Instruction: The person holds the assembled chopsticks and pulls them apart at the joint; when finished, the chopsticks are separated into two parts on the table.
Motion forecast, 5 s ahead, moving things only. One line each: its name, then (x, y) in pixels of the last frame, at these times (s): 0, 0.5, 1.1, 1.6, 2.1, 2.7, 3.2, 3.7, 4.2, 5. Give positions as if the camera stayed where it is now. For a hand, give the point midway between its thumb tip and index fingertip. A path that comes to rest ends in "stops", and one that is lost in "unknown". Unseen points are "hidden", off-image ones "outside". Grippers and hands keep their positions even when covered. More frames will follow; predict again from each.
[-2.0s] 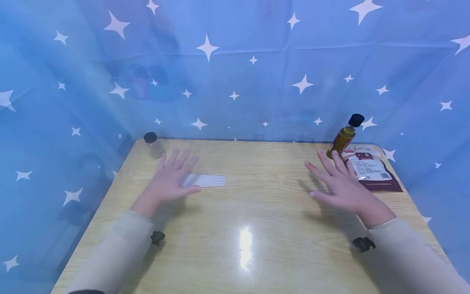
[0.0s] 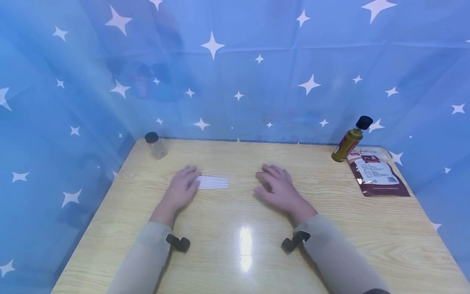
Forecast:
white chopstick handle half: (202, 176) (202, 176) (202, 176) (201, 176) (201, 175) (199, 174) (200, 175) (205, 177) (212, 179) (227, 180)
white chopstick tip half: (216, 178) (216, 178) (216, 178) (217, 177) (218, 178) (219, 176) (221, 177) (228, 179) (238, 181) (252, 180)
left hand: (205, 176) (203, 176) (202, 176) (202, 176) (203, 176) (201, 175) (204, 175) (208, 176) (217, 180) (229, 180)
right hand: (262, 181) (244, 180) (228, 180) (230, 179) (230, 180) (232, 177) (231, 178) (236, 180) (249, 182) (261, 182)

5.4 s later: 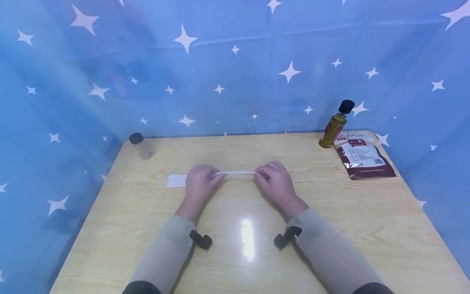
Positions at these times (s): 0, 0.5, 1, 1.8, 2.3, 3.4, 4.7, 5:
white chopstick handle half: (225, 172) (238, 168) (250, 165) (255, 166) (256, 167) (255, 167) (252, 165) (252, 165)
white chopstick tip half: (250, 172) (265, 169) (277, 166) (281, 166) (281, 168) (288, 165) stops
left hand: (228, 174) (242, 169) (253, 166) (259, 166) (259, 168) (255, 166) stops
right hand: (260, 173) (275, 169) (287, 167) (292, 166) (292, 168) (301, 163) stops

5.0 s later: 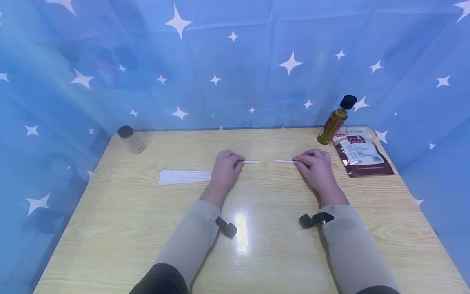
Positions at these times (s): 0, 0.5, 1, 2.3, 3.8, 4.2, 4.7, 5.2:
left hand: (250, 161) (250, 158) (249, 164) (215, 168) (179, 171) stops
right hand: (301, 161) (302, 154) (292, 154) (241, 161) (211, 172) (211, 173) stops

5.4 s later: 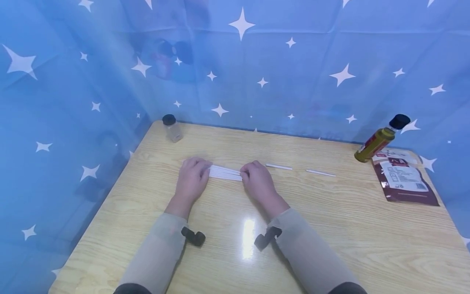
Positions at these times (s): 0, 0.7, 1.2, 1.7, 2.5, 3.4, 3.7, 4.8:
white chopstick handle half: (214, 166) (212, 166) (214, 167) (215, 169) (222, 171) (242, 173) (253, 172) (286, 174)
white chopstick tip half: (235, 171) (237, 169) (236, 172) (237, 171) (244, 171) (263, 172) (273, 172) (304, 175)
left hand: (215, 167) (214, 166) (217, 167) (217, 168) (223, 170) (241, 171) (251, 171) (280, 173)
right hand: (248, 172) (248, 171) (244, 173) (247, 172) (255, 172) (274, 173) (284, 175) (316, 178)

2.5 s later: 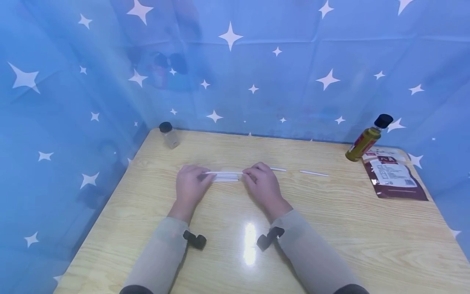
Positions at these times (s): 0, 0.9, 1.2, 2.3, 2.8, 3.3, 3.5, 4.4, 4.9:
white chopstick handle half: (215, 172) (232, 172) (241, 172) (269, 172) (280, 173) (284, 172) (284, 173) (279, 170) (277, 170)
white chopstick tip half: (239, 173) (263, 175) (276, 175) (313, 178) (326, 177) (326, 176) (327, 176) (331, 172) (330, 173)
left hand: (218, 173) (236, 173) (246, 173) (274, 175) (284, 175) (288, 173) (288, 174) (282, 171) (280, 171)
right hand: (249, 174) (268, 174) (278, 176) (308, 177) (320, 179) (318, 178) (318, 178) (327, 176) (327, 176)

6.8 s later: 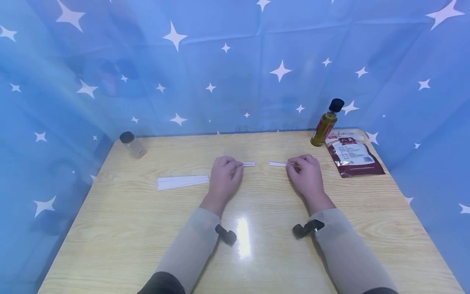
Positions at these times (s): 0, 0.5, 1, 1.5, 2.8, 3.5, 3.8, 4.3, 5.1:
left hand: (248, 166) (249, 167) (245, 166) (239, 166) (200, 174) (180, 176) (179, 176) (181, 176) (176, 173)
right hand: (294, 162) (290, 165) (279, 166) (263, 169) (225, 175) (209, 176) stops

